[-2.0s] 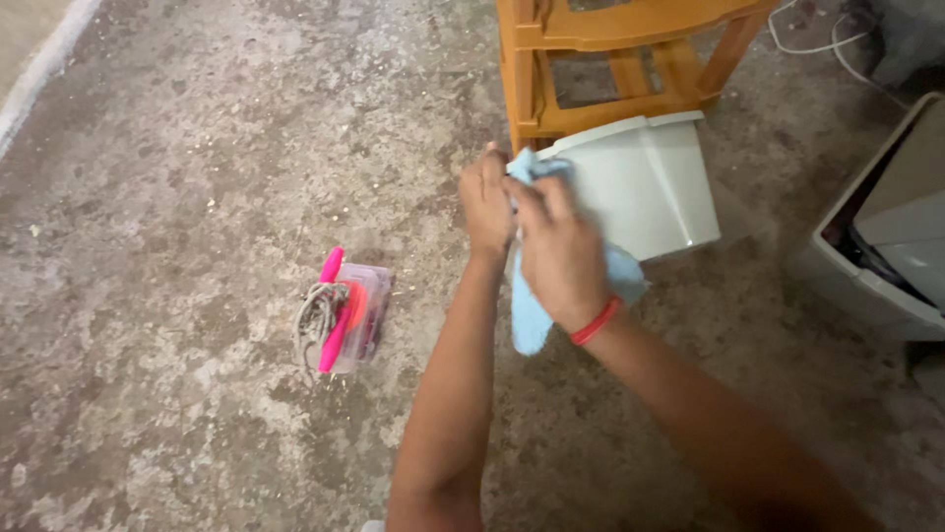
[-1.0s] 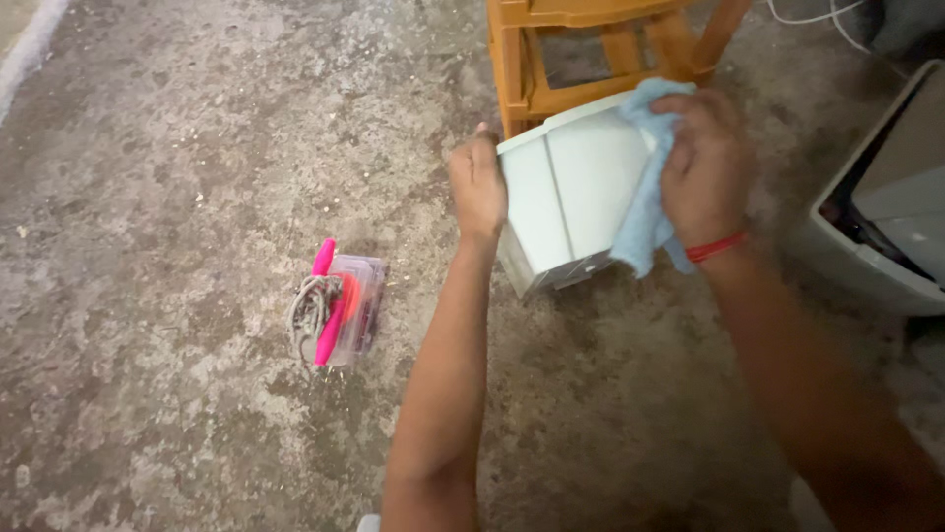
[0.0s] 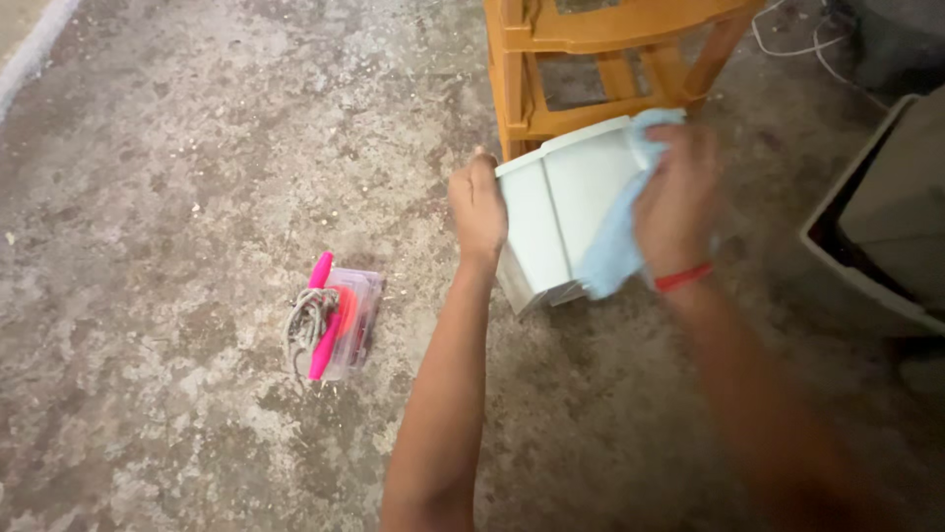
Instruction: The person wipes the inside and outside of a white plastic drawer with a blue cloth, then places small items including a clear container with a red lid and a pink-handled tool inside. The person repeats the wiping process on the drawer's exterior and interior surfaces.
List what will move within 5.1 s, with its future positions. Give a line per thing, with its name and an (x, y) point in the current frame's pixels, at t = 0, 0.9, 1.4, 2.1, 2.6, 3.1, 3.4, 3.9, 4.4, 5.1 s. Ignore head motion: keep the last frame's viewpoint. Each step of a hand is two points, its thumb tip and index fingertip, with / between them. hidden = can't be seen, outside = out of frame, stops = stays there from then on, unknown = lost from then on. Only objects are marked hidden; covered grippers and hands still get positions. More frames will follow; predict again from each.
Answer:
white plastic drawer: (585, 207) (625, 193) (597, 207) (626, 242) (642, 244) (624, 256) (614, 250) (624, 247) (630, 247) (600, 293)
light blue cloth: (628, 207) (557, 243) (675, 195) (737, 198) (559, 276) (711, 247) (609, 270) (660, 251) (784, 210) (705, 227)
left hand: (482, 152)/(493, 187) (483, 150)/(496, 186) (484, 148)/(495, 185) (505, 182)/(515, 212) (487, 216)/(507, 234) (497, 208)/(501, 246) (497, 206)/(504, 241) (498, 206)/(501, 242) (505, 204)/(517, 241) (469, 255)/(477, 282)
right hand: (670, 169)/(653, 135) (567, 205)/(551, 181) (712, 150)/(704, 124) (772, 150)/(769, 130) (553, 268)/(536, 250) (741, 211)/(739, 206) (623, 233)/(615, 224) (687, 214)/(677, 207) (828, 176)/(831, 162) (689, 216)/(683, 201)

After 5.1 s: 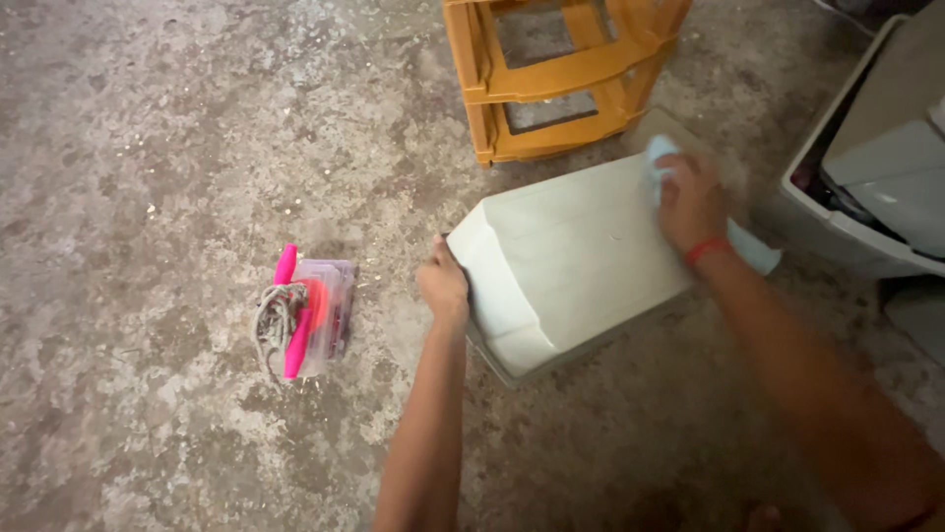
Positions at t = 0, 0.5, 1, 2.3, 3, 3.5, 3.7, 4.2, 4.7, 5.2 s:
white plastic drawer: (579, 263) (594, 251) (595, 268) (582, 279) (578, 270) (600, 270) (598, 270) (583, 282) (582, 265) (591, 256)
light blue cloth: (682, 189) (547, 260) (715, 223) (639, 156) (554, 220) (467, 245) (465, 246) (625, 212) (585, 330) (520, 392)
left hand: (440, 234)/(452, 261) (449, 241)/(455, 259) (439, 236)/(455, 263) (460, 282)/(442, 269) (454, 277)/(436, 258) (462, 277)/(445, 264) (459, 278)/(445, 266) (454, 278)/(436, 263) (461, 284)/(438, 268) (463, 278)/(445, 273)
right hand: (665, 179)/(658, 163) (497, 273)/(470, 267) (716, 187)/(708, 184) (659, 200)/(633, 161) (576, 193)/(559, 187) (471, 244)/(463, 228) (477, 242)/(460, 227) (669, 187)/(675, 182) (643, 344)/(641, 332) (546, 383)/(522, 357)

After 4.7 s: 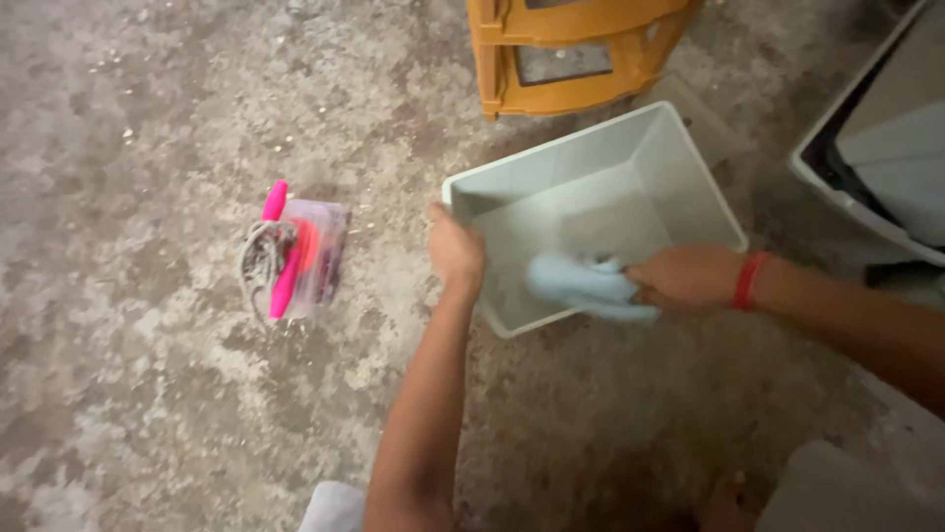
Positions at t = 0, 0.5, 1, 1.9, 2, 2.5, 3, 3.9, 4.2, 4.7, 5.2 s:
white plastic drawer: (591, 219) (600, 210) (601, 220) (611, 239) (621, 237) (596, 199) (591, 194) (595, 195) (591, 192) (595, 186) (585, 187)
light blue cloth: (588, 285) (518, 341) (546, 186) (608, 218) (614, 207) (607, 213) (620, 191) (567, 208) (500, 284) (584, 201) (505, 309)
left hand: (463, 229)/(440, 211) (466, 223)/(448, 217) (442, 205)/(454, 208) (530, 185)/(519, 166) (543, 176)/(528, 156) (521, 158)/(524, 134) (529, 178)/(528, 142) (530, 173)/(535, 140) (527, 177)/(532, 145) (531, 177)/(535, 139) (521, 170)/(526, 136)
right hand: (646, 302)/(644, 290) (545, 334)/(523, 308) (572, 150)/(552, 129) (635, 210)/(623, 181) (656, 203)/(654, 168) (595, 269)/(604, 256) (587, 235)/(589, 210) (531, 256)/(529, 237) (517, 316)/(497, 293) (564, 242)/(564, 226) (514, 304)/(506, 299)

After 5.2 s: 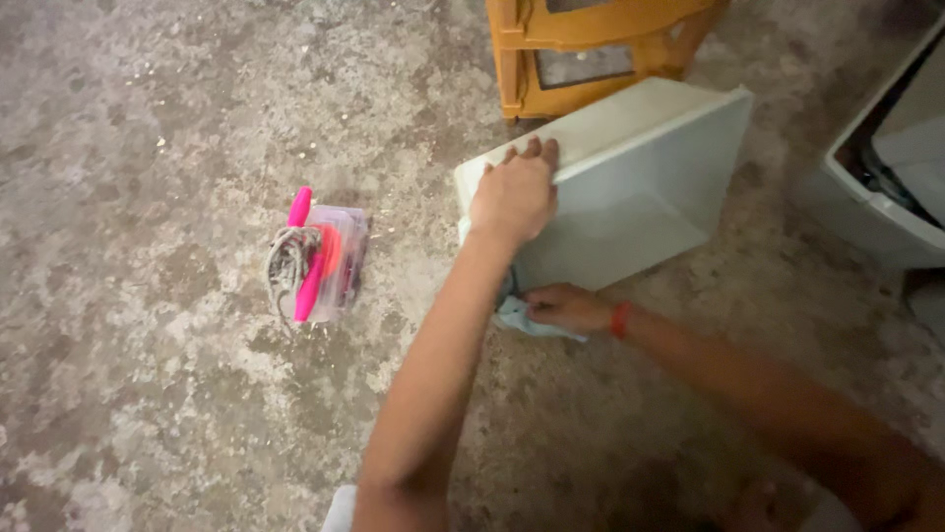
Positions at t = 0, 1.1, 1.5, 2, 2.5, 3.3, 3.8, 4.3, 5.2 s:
white plastic drawer: (605, 192) (629, 168) (654, 177) (638, 177) (595, 184) (646, 196) (654, 185) (669, 209) (653, 217)
light blue cloth: (526, 315) (604, 235) (582, 261) (623, 249) (602, 279) (660, 234) (556, 218) (666, 221) (611, 224)
left hand: (540, 177)/(545, 143) (547, 82)/(529, 43) (570, 124)/(592, 88) (498, 144)/(506, 117) (432, 199)/(429, 191) (543, 214)/(567, 171) (534, 188)/(566, 154) (535, 187)/(560, 162) (519, 210)/(485, 178)
right hand: (535, 310)/(527, 305) (601, 279)/(594, 252) (575, 295)/(576, 252) (653, 271)/(630, 260) (606, 288)/(600, 267) (658, 248)/(656, 211) (564, 266)/(547, 244) (636, 266)/(645, 257) (598, 287)/(583, 254)

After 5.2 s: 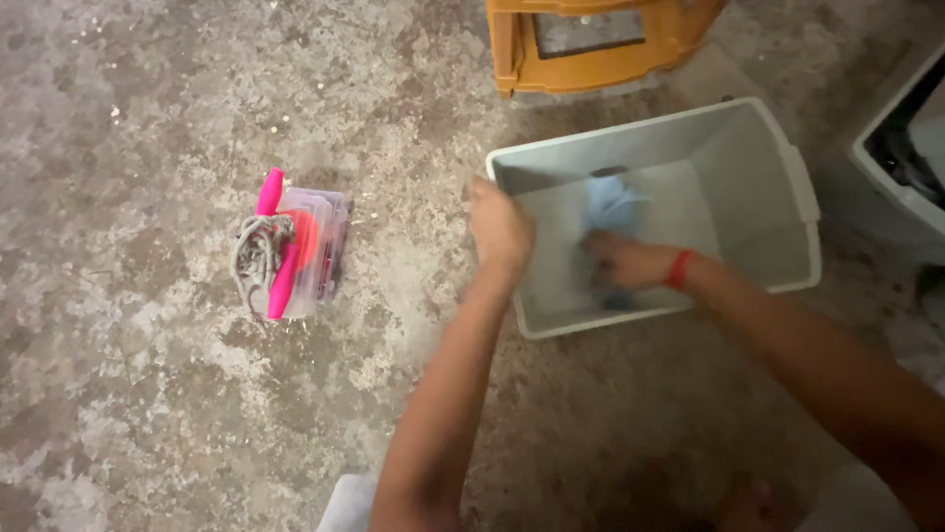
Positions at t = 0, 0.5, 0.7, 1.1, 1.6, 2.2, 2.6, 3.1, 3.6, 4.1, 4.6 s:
white plastic drawer: (656, 216) (651, 228) (658, 251) (660, 239) (656, 244) (660, 239) (659, 244) (654, 247) (655, 257) (620, 250) (620, 250)
light blue cloth: (608, 219) (529, 198) (592, 200) (676, 260) (537, 213) (677, 263) (533, 222) (698, 231) (553, 283) (649, 203) (625, 193)
flat clear plastic panel with dark dot: (718, 83) (718, 83) (718, 83) (718, 83) (718, 83) (718, 83) (718, 83) (718, 83) (718, 83) (718, 83) (749, 69)
left hand: (512, 205)/(476, 169) (505, 210)/(492, 196) (510, 217)/(502, 183) (514, 216)/(497, 179) (511, 216)/(497, 187) (514, 221)/(495, 183) (519, 227)/(499, 191) (505, 223)/(492, 189) (524, 226)/(493, 186) (657, 184)/(621, 144) (636, 183)/(625, 159)
right hand: (594, 284)/(579, 249) (529, 234)/(515, 220) (616, 230)/(596, 222) (644, 302)/(661, 286) (515, 261)/(504, 243) (630, 292)/(653, 292) (544, 289)/(543, 285) (663, 266)/(680, 259) (557, 286)/(548, 284) (706, 101)/(675, 106) (727, 128)/(773, 106)

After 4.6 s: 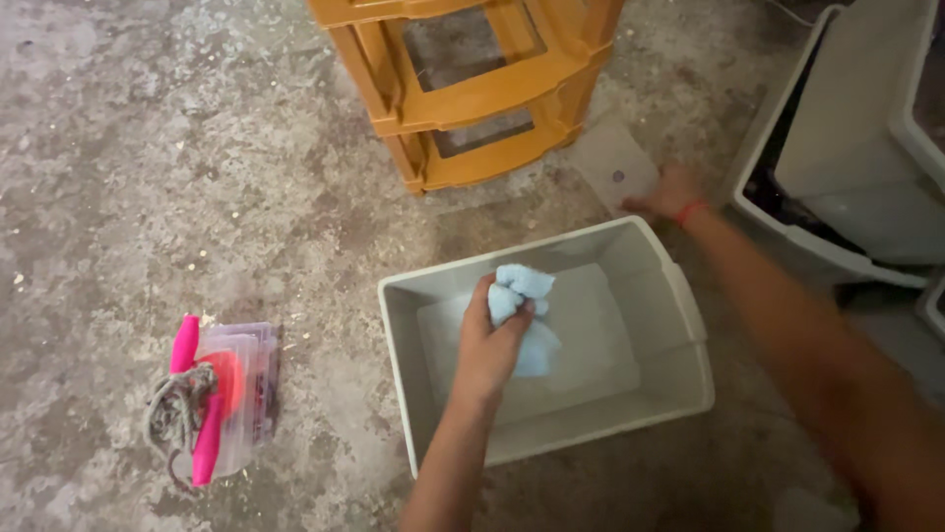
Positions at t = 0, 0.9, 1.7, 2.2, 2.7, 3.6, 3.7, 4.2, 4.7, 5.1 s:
light blue cloth: (524, 313) (518, 371) (346, 348) (271, 325) (345, 327) (416, 345) (416, 343) (431, 330) (457, 311) (412, 409)
flat clear plastic panel with dark dot: (617, 168) (486, 240) (513, 325) (493, 348) (484, 336) (407, 415) (407, 415) (407, 415) (407, 415) hidden
pink-handled rope with clear and red container: (205, 402) (205, 402) (205, 402) (205, 402) (205, 402) (160, 426) (130, 439) (110, 523) stops
clear plastic box with dark contents: (261, 384) (261, 384) (261, 384) (261, 384) (261, 384) (261, 384) (261, 384) (261, 384) (259, 305) (450, 279)
left hand: (531, 304)/(518, 278) (605, 416)/(530, 325) (319, 320)/(366, 281) (241, 319)/(247, 305) (318, 313)/(328, 305) (228, 455)/(119, 447) (205, 457)/(95, 464) (266, 403)/(182, 391) (247, 334)/(270, 303) (409, 321)/(458, 298)
right hand: (624, 205)/(660, 177) (555, 333)/(549, 248) (563, 351)/(530, 317) (511, 345)/(515, 309) (505, 312)/(514, 294) (415, 357)/(400, 321) (415, 355)/(401, 317) (420, 339)/(415, 303) (449, 306)/(462, 249) (411, 440)/(403, 362)

